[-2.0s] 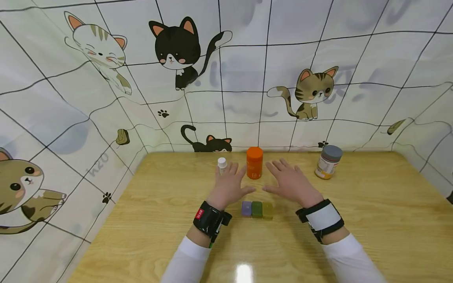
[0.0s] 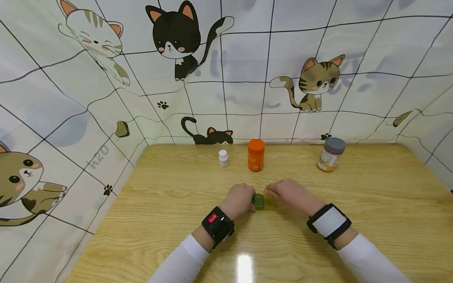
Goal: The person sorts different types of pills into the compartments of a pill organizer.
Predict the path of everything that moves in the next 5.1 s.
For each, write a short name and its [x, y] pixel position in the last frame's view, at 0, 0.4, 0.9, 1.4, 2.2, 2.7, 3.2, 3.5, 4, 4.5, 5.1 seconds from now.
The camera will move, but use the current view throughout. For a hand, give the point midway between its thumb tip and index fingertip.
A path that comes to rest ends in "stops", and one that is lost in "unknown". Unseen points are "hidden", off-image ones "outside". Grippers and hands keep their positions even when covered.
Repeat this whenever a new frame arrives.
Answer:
orange pill bottle: [256, 159] [256, 159] [256, 159] [256, 159] [255, 159] [257, 153] [263, 190] [264, 221] [264, 224] stops
orange bottle cap: [256, 145] [256, 145] [256, 145] [256, 145] [256, 145] [258, 138] [267, 173] [266, 204] [266, 208] stops
left hand: [256, 207] [256, 205] [257, 203] [257, 203] [238, 190] [233, 184] [238, 188] [246, 199] [269, 219] [272, 221] [272, 221]
right hand: [272, 195] [272, 182] [274, 182] [265, 153] [259, 150] [261, 144] [267, 181] [265, 211] [266, 217] [272, 210] [269, 215]

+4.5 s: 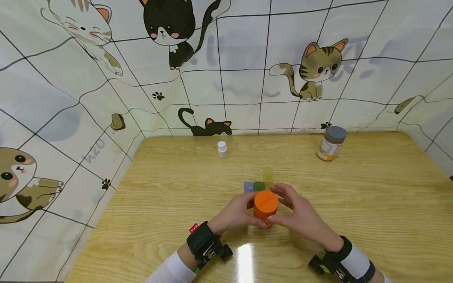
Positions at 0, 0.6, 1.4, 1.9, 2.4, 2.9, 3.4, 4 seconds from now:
orange bottle cap: [266, 201] [268, 203] [268, 204] [269, 203] [267, 204] [268, 204] [281, 192] [340, 206]
right hand: [272, 202] [269, 207] [264, 206] [268, 198] [263, 203] [264, 207] [279, 191] [337, 207]

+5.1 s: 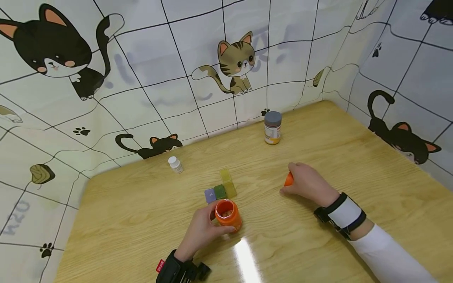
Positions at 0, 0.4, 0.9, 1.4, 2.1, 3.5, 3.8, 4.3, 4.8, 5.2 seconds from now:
orange pill bottle: [229, 215] [229, 215] [227, 215] [224, 215] [225, 216] [235, 175] stops
left hand: [236, 216] [236, 216] [235, 215] [233, 213] [211, 198] [217, 193] stops
right hand: [289, 184] [290, 187] [283, 177] [228, 207] [221, 216] [237, 175] [235, 175] [232, 172] [231, 170] [236, 172]

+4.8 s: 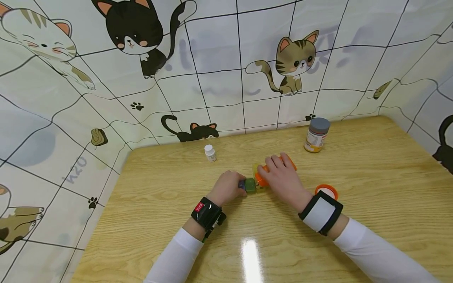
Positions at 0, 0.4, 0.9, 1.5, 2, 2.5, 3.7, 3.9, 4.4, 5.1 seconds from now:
orange pill bottle: [273, 172] [272, 174] [265, 195] [260, 203] [260, 203] [258, 204] [258, 205] stops
orange bottle cap: [326, 192] [326, 192] [326, 192] [326, 192] [326, 192] [326, 192] [326, 192] [312, 184] [278, 189] [258, 190]
left hand: [250, 188] [250, 188] [250, 188] [249, 183] [257, 185] [266, 201] stops
right hand: [269, 170] [273, 173] [264, 193] [258, 202] [259, 204] [261, 205] [326, 195] [314, 188] [281, 191] [257, 194]

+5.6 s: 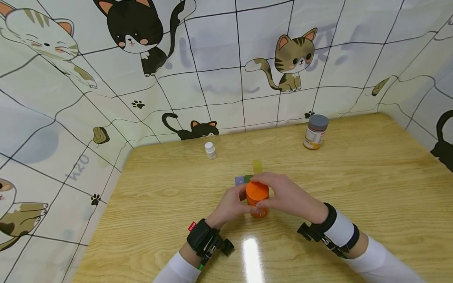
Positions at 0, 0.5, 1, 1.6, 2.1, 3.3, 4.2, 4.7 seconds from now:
orange pill bottle: [258, 205] [258, 204] [258, 203] [259, 203] [259, 203] [258, 203] [342, 155] [354, 161]
orange bottle cap: [258, 189] [258, 189] [257, 189] [257, 189] [258, 189] [257, 189] [349, 140] [363, 147]
right hand: [256, 194] [260, 182] [257, 190] [258, 180] [257, 191] [257, 200] [343, 153] [356, 159]

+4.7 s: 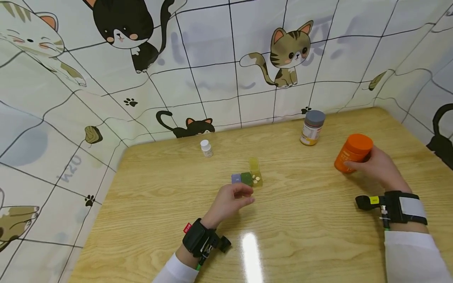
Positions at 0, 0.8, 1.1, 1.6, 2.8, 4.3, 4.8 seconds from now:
left hand: [256, 196] [244, 182] [246, 178] [248, 181] [248, 179] [243, 182] [242, 181]
right hand: [353, 155] [365, 127] [282, 148] [258, 159] [262, 182] [249, 183] [251, 181]

